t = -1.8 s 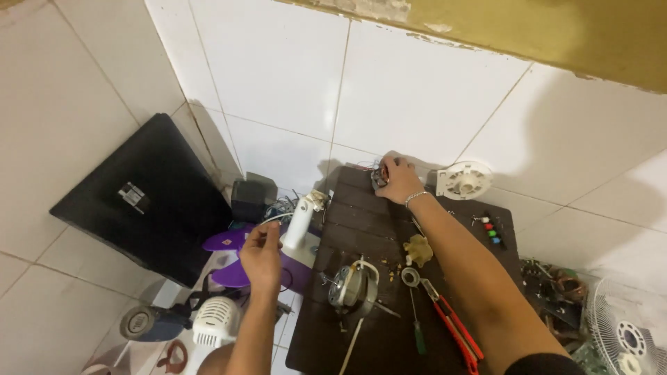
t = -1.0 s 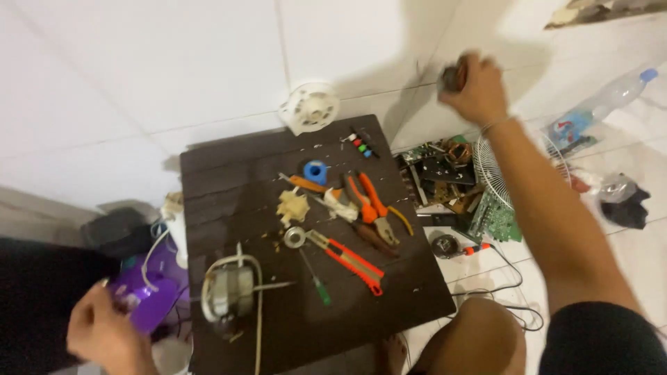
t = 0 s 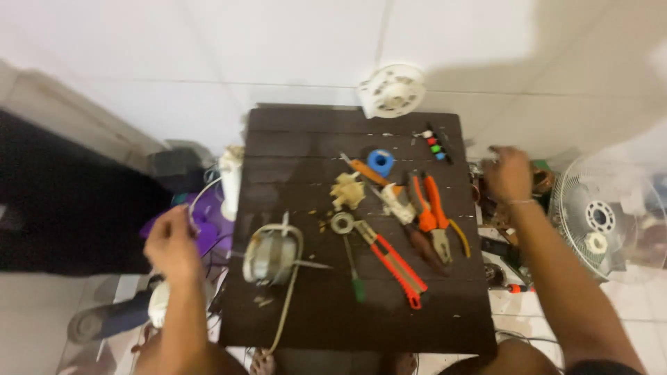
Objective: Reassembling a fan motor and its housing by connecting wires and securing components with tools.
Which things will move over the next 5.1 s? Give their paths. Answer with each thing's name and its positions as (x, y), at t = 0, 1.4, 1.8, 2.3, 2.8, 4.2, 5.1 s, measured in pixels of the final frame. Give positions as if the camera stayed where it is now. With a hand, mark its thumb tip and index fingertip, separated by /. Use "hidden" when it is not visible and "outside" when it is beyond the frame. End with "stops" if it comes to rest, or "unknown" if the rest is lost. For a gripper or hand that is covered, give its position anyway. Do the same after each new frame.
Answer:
small metal ring: (342, 223) (348, 223) (438, 193) hidden hidden hidden hidden
left hand: (183, 211)/(183, 211) (220, 211)/(219, 209) (247, 193)/(241, 188) unknown
right hand: (485, 166)/(491, 150) (349, 237)/(356, 229) (448, 206)/(449, 196) (498, 222)/(497, 219) (488, 201)/(487, 197) (247, 256)/(242, 251) (273, 251)/(273, 235)

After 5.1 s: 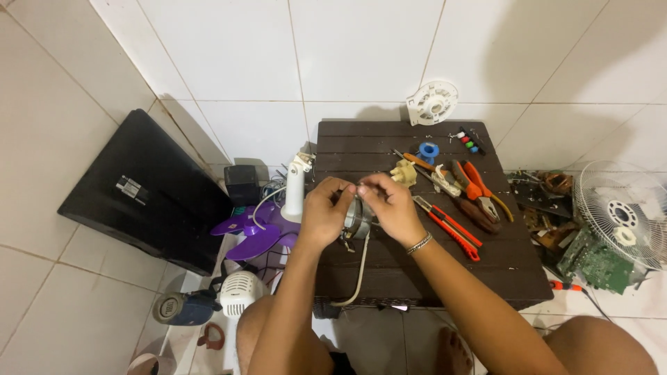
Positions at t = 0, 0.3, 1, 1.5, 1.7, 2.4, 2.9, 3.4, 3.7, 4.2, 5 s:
left hand: (352, 188)/(353, 198) (360, 192)/(353, 180) (367, 189)/(361, 192) (369, 191)/(362, 193) (367, 191)/(360, 195) (368, 190)/(361, 193) (363, 188)/(359, 193) (342, 181)/(338, 183) (324, 179)/(322, 182) (329, 184)/(330, 188) (343, 194)/(345, 191)
right hand: (362, 189)/(361, 179) (363, 185)/(359, 186) (372, 194)/(373, 192) (373, 194)/(370, 191) (373, 198)/(370, 192) (372, 198)/(374, 195) (367, 198)/(367, 192) (374, 205)/(371, 201) (355, 258)/(344, 250) (350, 263)/(339, 257) (360, 250)/(361, 246)

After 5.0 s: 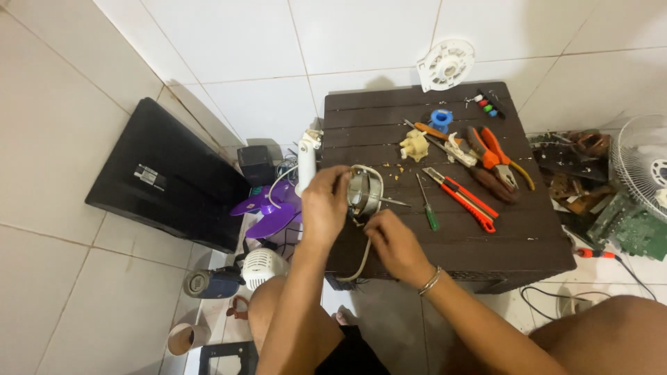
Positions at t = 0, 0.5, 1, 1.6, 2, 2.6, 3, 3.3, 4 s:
left hand: (347, 175)/(348, 171) (346, 192)/(344, 190) (342, 176)/(343, 176) (341, 171)/(344, 173) (343, 173)/(346, 175) (345, 170)/(347, 172) (347, 179)/(346, 181) (350, 186)/(347, 187) (349, 199)/(347, 193)
right hand: (368, 231)/(369, 227) (374, 204)/(375, 197) (369, 198)/(370, 198) (363, 193)/(369, 190) (369, 192)/(368, 184) (364, 195)/(361, 190) stops

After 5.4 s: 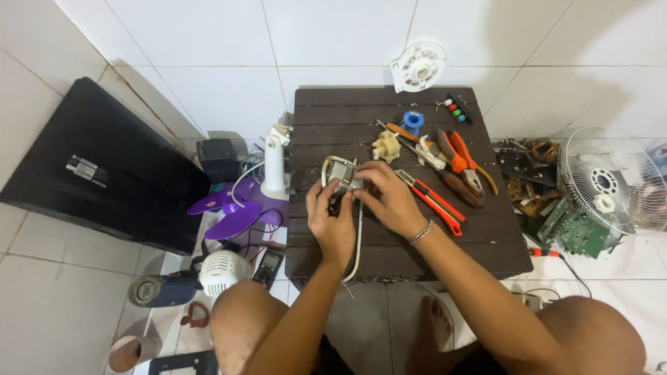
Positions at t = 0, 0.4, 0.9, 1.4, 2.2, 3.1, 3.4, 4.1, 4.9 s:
metal fan motor with white cable: (342, 182) (334, 176) (330, 176) (328, 172) (332, 174) (330, 173) (331, 172) (332, 171) (337, 171)
long screwdriver with brown handle: (432, 168) (431, 160) (427, 135) (416, 190) (426, 186) (430, 183) (429, 188) (432, 190) (438, 184)
left hand: (352, 194)/(339, 180) (335, 182)/(320, 171) (326, 172)/(313, 165) (323, 170)/(312, 162) (324, 171)/(313, 163) (329, 172)/(316, 165) (331, 174)/(318, 165) (338, 176)/(324, 168) (347, 177)/(332, 168)
right hand: (354, 193)/(356, 179) (430, 162)/(434, 155) (433, 148)/(432, 141) (442, 196)/(410, 180) (432, 184)/(408, 178) (412, 187)/(415, 179) (406, 191)/(410, 185) (389, 182)/(398, 179) (386, 179)/(394, 177)

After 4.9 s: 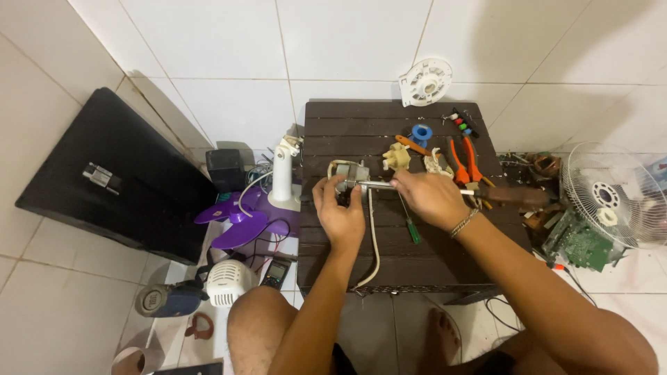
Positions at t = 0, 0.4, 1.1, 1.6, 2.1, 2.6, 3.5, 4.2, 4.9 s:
long screwdriver with brown handle: (448, 192) (449, 191) (454, 199) (444, 131) (412, 172) (428, 165) stops
left hand: (359, 185)/(344, 176) (360, 188)/(346, 176) (361, 189)/(348, 178) (374, 195)/(347, 173) (363, 179)/(333, 167) (364, 182)/(335, 166) (367, 185)/(335, 169) (368, 190)/(340, 171) (367, 195)/(327, 164)
right hand: (397, 187)/(404, 186) (392, 188)/(397, 185) (385, 175)/(401, 190) (447, 102)/(431, 104) (412, 175)/(407, 166) (433, 173)/(426, 161) (380, 187)/(387, 190) (397, 190)/(402, 197) (430, 181)/(437, 167)

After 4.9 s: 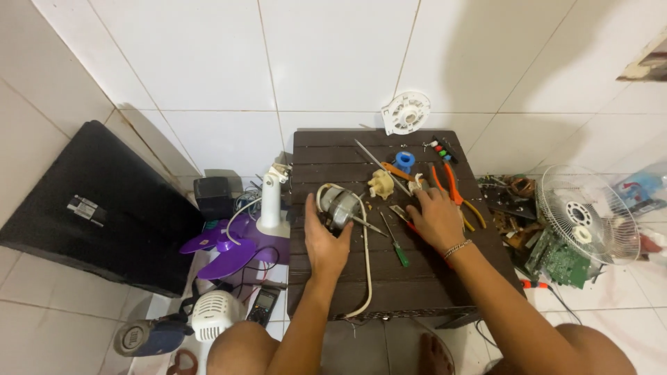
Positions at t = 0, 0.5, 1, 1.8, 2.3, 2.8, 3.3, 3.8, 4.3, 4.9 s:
metal fan motor with white cable: (339, 206) (318, 209) (343, 219) (348, 182) (327, 201) (330, 200) (315, 198) (326, 203) (329, 203) (336, 192)
round white plastic motor cover: (406, 112) (406, 112) (406, 112) (406, 112) (401, 114) (393, 99) (386, 150) (388, 155) stops
left hand: (349, 223)/(309, 195) (300, 195)/(297, 195) (343, 198)/(304, 189) (331, 181)/(331, 194) (296, 181)/(322, 186) (306, 178)/(320, 185) (328, 186)/(294, 191) (348, 206)/(311, 197) (351, 206)/(313, 196) (357, 186)/(325, 181)
right hand: (410, 207)/(416, 193) (415, 209)/(418, 196) (357, 221)/(355, 198) (331, 206)/(357, 163) (398, 129)/(411, 119) (394, 105)/(409, 98) (393, 155)/(399, 142) (373, 225)/(368, 218) stops

